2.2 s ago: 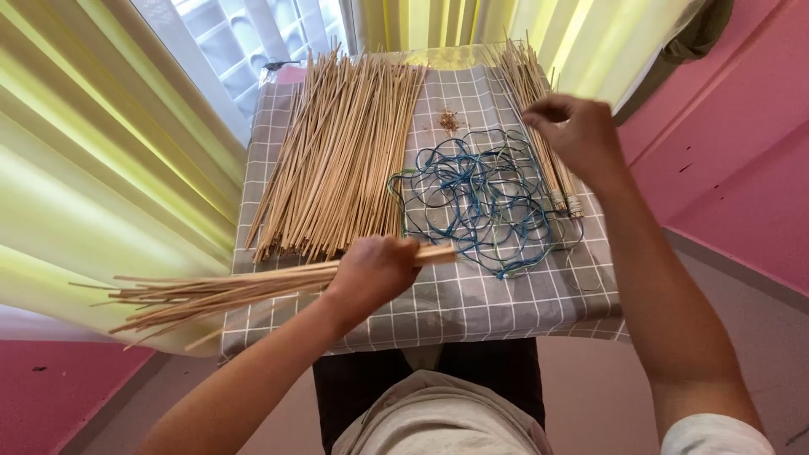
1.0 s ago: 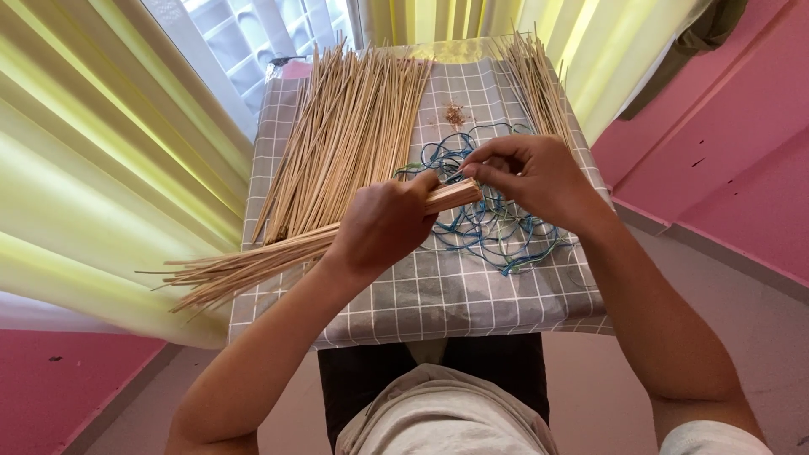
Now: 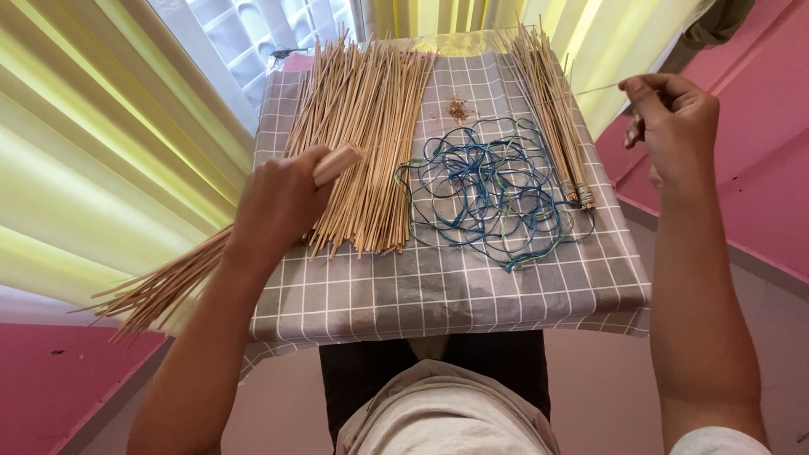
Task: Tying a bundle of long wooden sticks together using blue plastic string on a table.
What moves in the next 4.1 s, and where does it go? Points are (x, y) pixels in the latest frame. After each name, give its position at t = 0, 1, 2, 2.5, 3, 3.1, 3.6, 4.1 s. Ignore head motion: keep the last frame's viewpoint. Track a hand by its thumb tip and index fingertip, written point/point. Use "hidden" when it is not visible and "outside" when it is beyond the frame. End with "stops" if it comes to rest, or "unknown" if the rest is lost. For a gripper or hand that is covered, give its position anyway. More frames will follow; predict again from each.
bundle of long wooden sticks: (222, 245) (396, 180) (360, 240) (363, 244) (285, 245) (265, 252) (239, 265) (280, 263)
thin strand of plastic string: (602, 87) (519, 221) (535, 151) (535, 155) (633, 93) (648, 135) (566, 213) (448, 216)
left hand: (329, 175)/(335, 167) (546, 149)/(531, 160) (499, 214)/(498, 196) (499, 223)/(507, 206) (426, 212)/(432, 204) (409, 205)/(401, 216) (369, 222)/(380, 196) (407, 231)/(417, 220)
right hand: (627, 83)/(626, 83) (525, 213)/(516, 212) (545, 129)/(534, 121) (553, 126)/(542, 121) (641, 134)/(636, 131) (641, 148)/(639, 143) (591, 210)/(579, 212) (437, 237)/(437, 204)

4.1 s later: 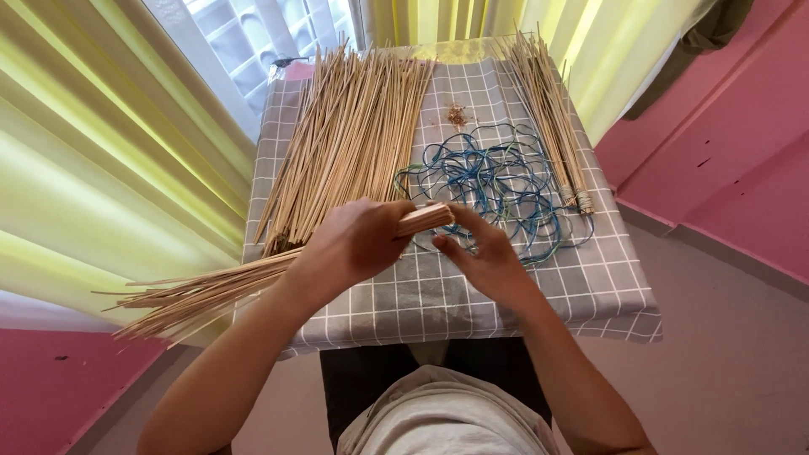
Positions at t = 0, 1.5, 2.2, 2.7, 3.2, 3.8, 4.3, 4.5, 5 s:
bundle of long wooden sticks: (281, 267) (296, 287) (301, 288) (277, 278) (297, 292) (275, 296) (284, 293) (286, 302) (298, 307)
thin strand of plastic string: (447, 220) (449, 249) (453, 253) (441, 244) (441, 250) (445, 256) (443, 263) (441, 259) (446, 253)
left hand: (407, 235)/(417, 224) (440, 259)/(449, 241) (446, 262)/(458, 217) (434, 252)/(419, 243) (456, 288)/(433, 280) (441, 251)/(423, 266) (441, 264)/(423, 273) (441, 282)/(433, 283) (462, 296)/(438, 308)
right hand: (436, 240)/(436, 208) (440, 251)/(430, 239) (442, 253)/(442, 247) (453, 257)/(452, 250) (443, 247)/(440, 243) (456, 270)/(449, 259) (455, 278)/(451, 280) (457, 255)/(453, 259) (448, 251)/(446, 244)

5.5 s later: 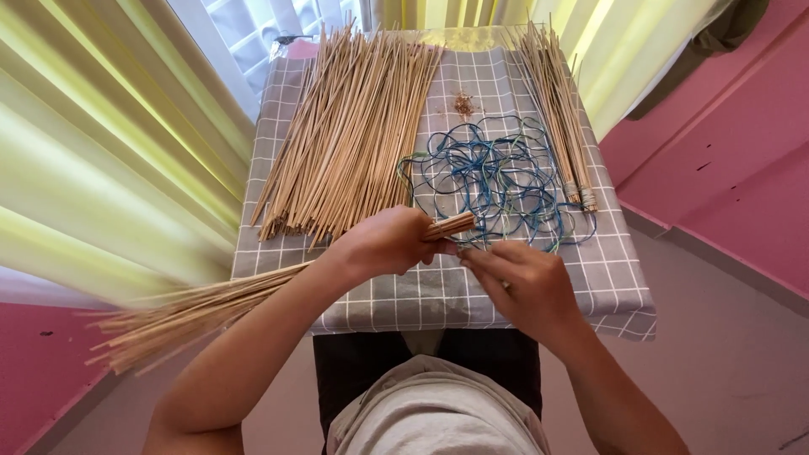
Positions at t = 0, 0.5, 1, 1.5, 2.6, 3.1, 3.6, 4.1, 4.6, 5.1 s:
bundle of long wooden sticks: (286, 279) (293, 295) (286, 295) (286, 284) (277, 287) (278, 284) (293, 300) (281, 288) (276, 288) (294, 297)
left hand: (454, 251)/(426, 265) (458, 274)/(444, 269) (447, 264)/(437, 279) (442, 257)/(434, 256) (443, 245)/(425, 257) (435, 262)/(423, 257) (452, 285)/(439, 278) (437, 258)/(432, 270) (426, 249)/(418, 252) (446, 279)/(435, 281)
right hand: (469, 262)/(462, 256) (458, 239)/(455, 241) (461, 242)/(455, 239) (460, 265)/(458, 263) (459, 255)/(452, 245) (459, 269)/(449, 263) (451, 240)/(446, 239) (455, 245)/(454, 241) (449, 264)/(448, 262) (455, 241)/(453, 237)

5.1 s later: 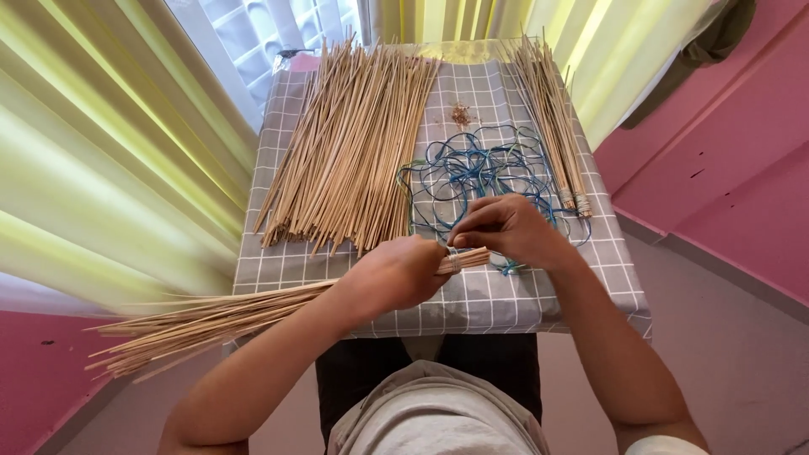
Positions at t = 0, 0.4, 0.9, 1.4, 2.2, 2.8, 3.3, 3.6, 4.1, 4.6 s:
bundle of long wooden sticks: (297, 298) (283, 290) (278, 286) (281, 287) (281, 285) (297, 276) (298, 285) (298, 279) (291, 277) (263, 244)
thin strand of plastic string: (450, 253) (440, 235) (439, 238) (442, 240) (439, 242) (450, 242) (456, 229) (452, 220) (430, 191) (360, 183)
left hand: (445, 280)/(434, 282) (433, 251)/(418, 263) (432, 247)/(415, 260) (437, 236)/(426, 254) (429, 236)/(434, 253) (438, 234)/(425, 246) (448, 233)/(434, 246) (435, 222)/(432, 237) (406, 207)/(410, 204) (367, 200)/(369, 225)
right hand: (453, 243)/(451, 239) (447, 245)/(448, 240) (451, 246)/(443, 243) (455, 241)/(439, 247) (445, 249)/(439, 242) (458, 254)/(461, 255) (508, 231)/(500, 240) (526, 221)/(518, 228) (625, 205)/(621, 214) (705, 242)/(764, 226)

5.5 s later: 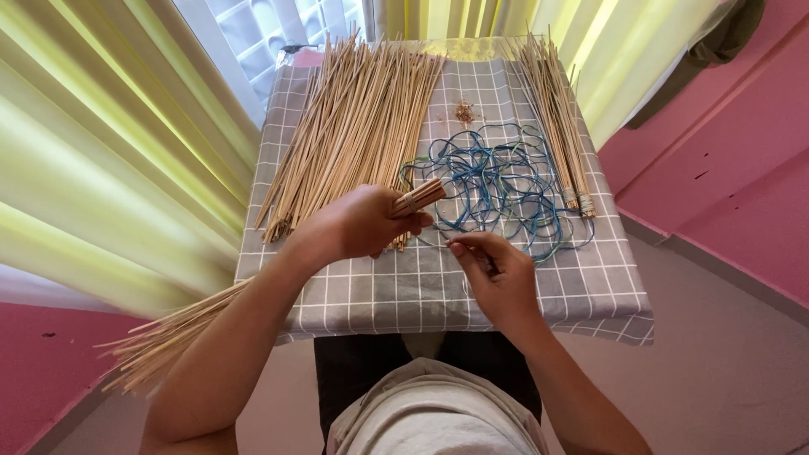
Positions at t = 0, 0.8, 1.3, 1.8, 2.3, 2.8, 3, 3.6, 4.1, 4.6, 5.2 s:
bundle of long wooden sticks: (248, 284) (285, 301) (266, 285) (273, 296) (278, 297) (265, 290) (255, 289) (271, 294) (273, 306) (265, 295) (285, 308)
thin strand of plastic string: (437, 233) (446, 268) (437, 262) (440, 261) (445, 259) (434, 252) (433, 260) (439, 248) (448, 262) (434, 247) (448, 269)
left hand: (422, 227)/(413, 246) (451, 300)/(431, 295) (423, 270)/(414, 272) (435, 290)/(429, 289) (443, 292)/(429, 289) (419, 272)/(410, 283) (412, 276)/(408, 273) (431, 264)/(424, 284) (445, 292)/(425, 293) (426, 264)/(412, 271) (450, 299)/(429, 298)
right hand: (455, 244)/(451, 241) (448, 248)/(448, 250) (453, 279)/(448, 274) (453, 269)/(441, 262) (449, 250)/(446, 247) (441, 270)/(437, 265) (447, 279)/(440, 276) (444, 261)/(446, 271) (453, 247)/(448, 246) (447, 270)/(445, 263) (451, 248)/(448, 244)

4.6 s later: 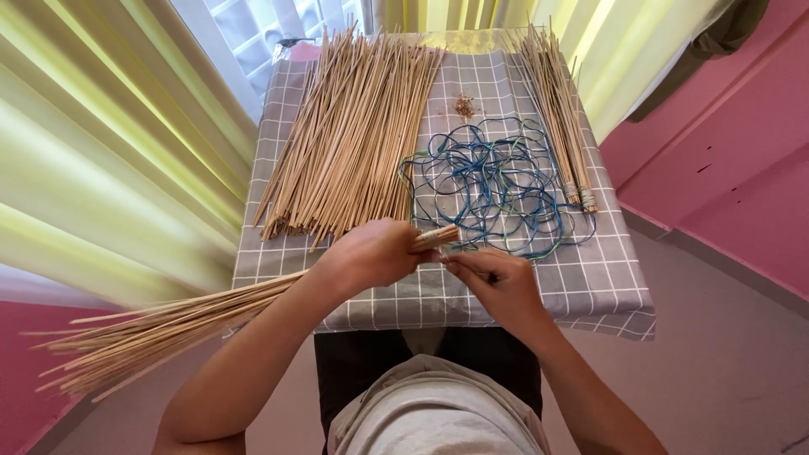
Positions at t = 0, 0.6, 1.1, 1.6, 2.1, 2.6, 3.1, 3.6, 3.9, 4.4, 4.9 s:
bundle of long wooden sticks: (263, 293) (283, 307) (279, 305) (293, 313) (306, 317) (342, 335) (351, 342) (347, 340) (365, 368) (413, 384) (418, 384)
thin strand of plastic string: (434, 244) (448, 266) (437, 245) (453, 271) (452, 269) (451, 265) (454, 264) (457, 270) (454, 287) (460, 299) (460, 302)
left hand: (426, 261)/(412, 268) (450, 296)/(429, 295) (437, 267)/(422, 274) (454, 298)/(434, 295) (460, 293)/(439, 314) (470, 279)/(445, 315) (475, 277)/(452, 318) (473, 292)/(453, 325) (479, 305)/(463, 336) (483, 320)/(473, 349) (468, 311)/(463, 341)
right hand: (447, 267)/(445, 260) (452, 244)/(448, 241) (461, 275)/(457, 265) (459, 252)/(455, 252) (462, 274)/(458, 258) (477, 279)/(470, 273) (480, 291)/(477, 277) (470, 283)/(470, 276) (460, 288)/(455, 281) (467, 298)/(464, 294) (464, 301)/(463, 299)

